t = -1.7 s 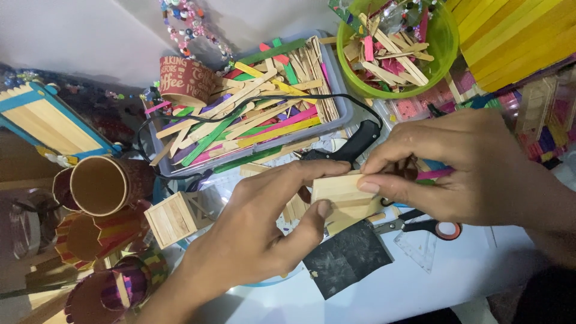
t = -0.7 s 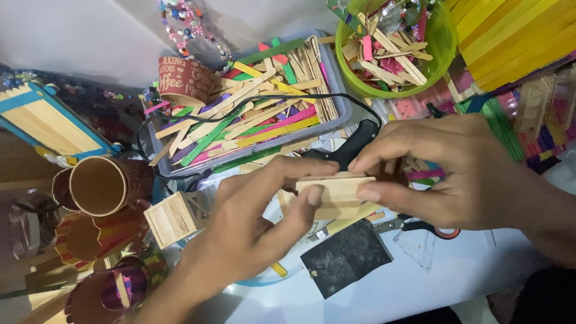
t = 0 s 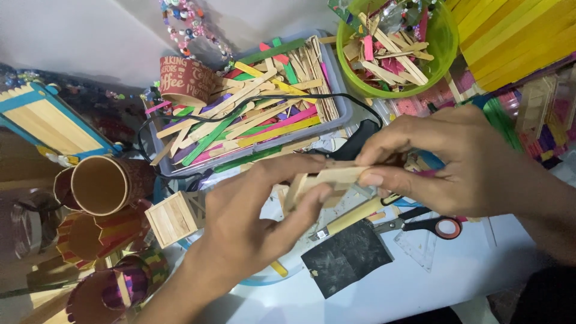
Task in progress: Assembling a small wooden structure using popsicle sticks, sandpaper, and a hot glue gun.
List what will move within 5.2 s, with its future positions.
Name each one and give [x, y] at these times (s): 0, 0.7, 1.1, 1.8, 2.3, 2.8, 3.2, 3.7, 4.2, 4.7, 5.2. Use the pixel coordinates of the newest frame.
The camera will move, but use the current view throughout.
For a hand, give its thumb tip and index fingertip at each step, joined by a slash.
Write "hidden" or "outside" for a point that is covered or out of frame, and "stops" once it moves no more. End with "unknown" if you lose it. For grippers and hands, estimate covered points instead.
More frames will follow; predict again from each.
flat popsicle-stick box: [315, 189] [296, 188] [298, 208] [258, 179] stops
short cut popsicle stick: [340, 173] [344, 191] [384, 199] [372, 222] hidden hidden hidden hidden hidden hidden hidden
black sandpaper sheet: [347, 258] [347, 258] [347, 258] [332, 265] [308, 251] [313, 226] [311, 198] [302, 217] [319, 221] [315, 218] [311, 220]
black hot glue gun: [353, 144] [353, 144] [353, 144] [353, 144] [353, 144] [353, 144] [353, 144] [353, 144] [353, 144] [333, 160] [322, 158]
pale yellow utility knife: [351, 217] [351, 217] [351, 217] [351, 217] [336, 221] [373, 194] [372, 198] [439, 150] [434, 144] hidden hidden
left hand: [322, 191]/[311, 164] [332, 195]/[324, 180] [297, 219]/[292, 211] [300, 258]/[308, 238] [283, 270]/[280, 222] [287, 235]/[281, 225] [279, 204]/[267, 206] [278, 228]/[282, 213] [297, 227]/[302, 192] [299, 215]/[288, 199] [300, 231]/[287, 205]
right hand: [369, 183]/[359, 162] [354, 214]/[347, 184] [396, 198]/[378, 190] [385, 219]/[385, 219] [360, 226]/[357, 232] [403, 198]/[397, 192] [376, 215]/[393, 194] [442, 173]/[441, 152] [437, 162]/[470, 158] [381, 162]/[371, 164] [358, 149]/[358, 162]

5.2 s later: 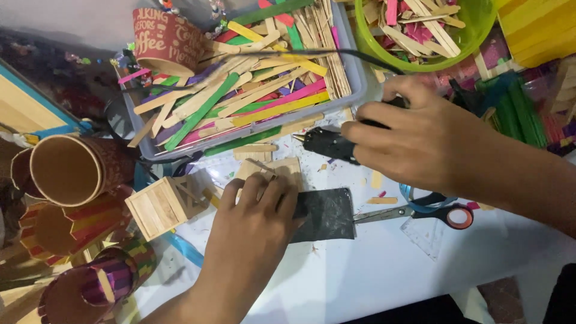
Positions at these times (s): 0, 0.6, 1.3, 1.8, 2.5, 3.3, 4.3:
short cut popsicle stick: hidden hidden [396, 188] hidden hidden [343, 194] [350, 181]
black sandpaper sheet: [320, 214] [323, 215] [328, 194] [327, 191] stops
black hot glue gun: [335, 142] [315, 129] [334, 122] stops
left hand: [300, 219]/[286, 191] [305, 218]/[288, 200] [317, 207]/[300, 174] [327, 205]/[325, 165] [335, 199]/[331, 166] [339, 202]/[332, 164] [340, 205]/[332, 164]
right hand: [368, 131]/[368, 146] [347, 131]/[336, 138] [396, 212]/[401, 171] [352, 188]/[348, 181] [349, 184]/[361, 190] [339, 181]/[352, 188] [345, 179]/[354, 184]

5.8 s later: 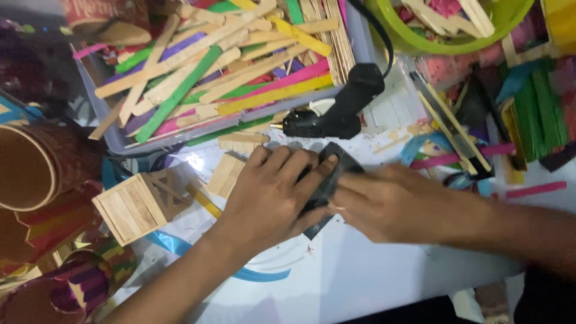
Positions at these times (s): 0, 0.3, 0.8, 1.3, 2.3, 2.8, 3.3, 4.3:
flat popsicle-stick box: [225, 175] [225, 175] [225, 175] [225, 175] [225, 175] [225, 175] [225, 175] [242, 186]
short cut popsicle stick: [335, 207] hidden hidden hidden [360, 189] [346, 196] [335, 196] [325, 214]
left hand: [338, 205]/[330, 160] [337, 208]/[331, 161] [338, 206]/[330, 160] [338, 207]/[331, 161] [344, 215]/[327, 187] [318, 199]/[314, 194] [320, 203]/[310, 200] [249, 191]/[224, 174]
right hand: [343, 181]/[350, 191] [344, 188]/[349, 194] [348, 181]/[349, 185] [357, 173]/[362, 180] [357, 196]/[347, 194] [413, 159]/[414, 193] [341, 199]/[344, 184] [343, 117]/[307, 120]

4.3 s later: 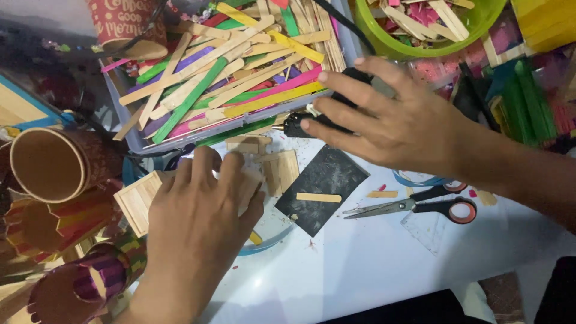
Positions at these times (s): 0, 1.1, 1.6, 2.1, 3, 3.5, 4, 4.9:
flat popsicle-stick box: [247, 182] [312, 172] [304, 158] [304, 167] [285, 197] [283, 196] [285, 195] [290, 200]
black hot glue gun: [324, 112] [433, 128] [432, 137] [460, 156] [470, 182] [459, 179] [464, 178] [466, 182]
left hand: [254, 187]/[231, 171] [309, 176]/[300, 147] [316, 159]/[314, 131] [318, 179]/[311, 130] [305, 207]/[291, 161] [300, 203]/[288, 161] [301, 204]/[290, 164] [305, 208]/[293, 165]
right hand: [338, 117]/[304, 120] [420, 112]/[405, 98] [415, 150]/[376, 130] [440, 191]/[399, 141] [430, 225]/[411, 166] [461, 207]/[438, 181] [424, 214]/[413, 168] [426, 217]/[414, 161]

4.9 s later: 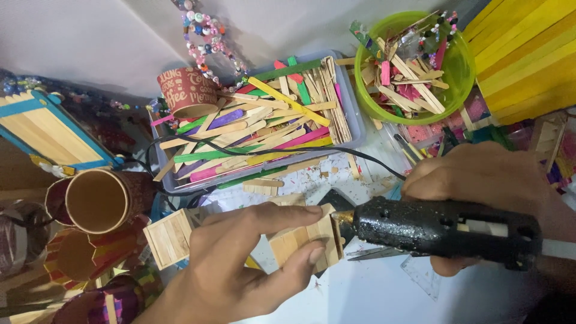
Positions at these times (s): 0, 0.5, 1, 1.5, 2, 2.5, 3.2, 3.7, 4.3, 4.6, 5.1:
flat popsicle-stick box: [305, 239] [305, 239] [304, 239] [304, 240] [303, 239] [301, 240] [295, 237] [277, 226] [281, 231] stops
black hot glue gun: [444, 230] [443, 230] [443, 229] [444, 224] [445, 225] [442, 233] [435, 238] [444, 247] [432, 255] [430, 259] [429, 259]
left hand: [315, 247]/[306, 211] [315, 247]/[305, 212] [314, 247]/[306, 212] [313, 247]/[304, 211] [312, 246]/[303, 211] [310, 246]/[301, 213] [304, 244]/[291, 208] [284, 226]/[267, 190] [287, 226]/[275, 195] stops
right hand: [414, 259]/[404, 211] [419, 256]/[411, 216] [437, 262]/[433, 221] [447, 260]/[429, 212] [453, 261]/[434, 223] [422, 282]/[424, 222] [420, 280]/[413, 219] [442, 287]/[403, 222] [430, 293]/[403, 226] stops

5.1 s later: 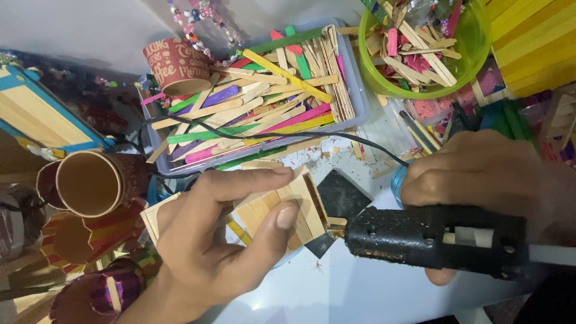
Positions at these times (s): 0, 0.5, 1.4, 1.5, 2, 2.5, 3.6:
flat popsicle-stick box: [280, 212] [280, 211] [280, 212] [280, 212] [285, 213] [259, 193] [270, 196]
black hot glue gun: [434, 238] [434, 239] [437, 235] [437, 233] [439, 227] [459, 150] [327, 154]
left hand: [286, 205]/[273, 174] [286, 207]/[273, 173] [287, 206]/[274, 174] [287, 207]/[274, 175] [291, 212]/[281, 177] [259, 187]/[245, 158] [268, 189]/[252, 158]
right hand: [430, 274]/[410, 209] [428, 275]/[411, 209] [430, 271]/[414, 210] [430, 270]/[413, 208] [427, 276]/[438, 214] [441, 196]/[420, 150] [350, 147]/[321, 144]

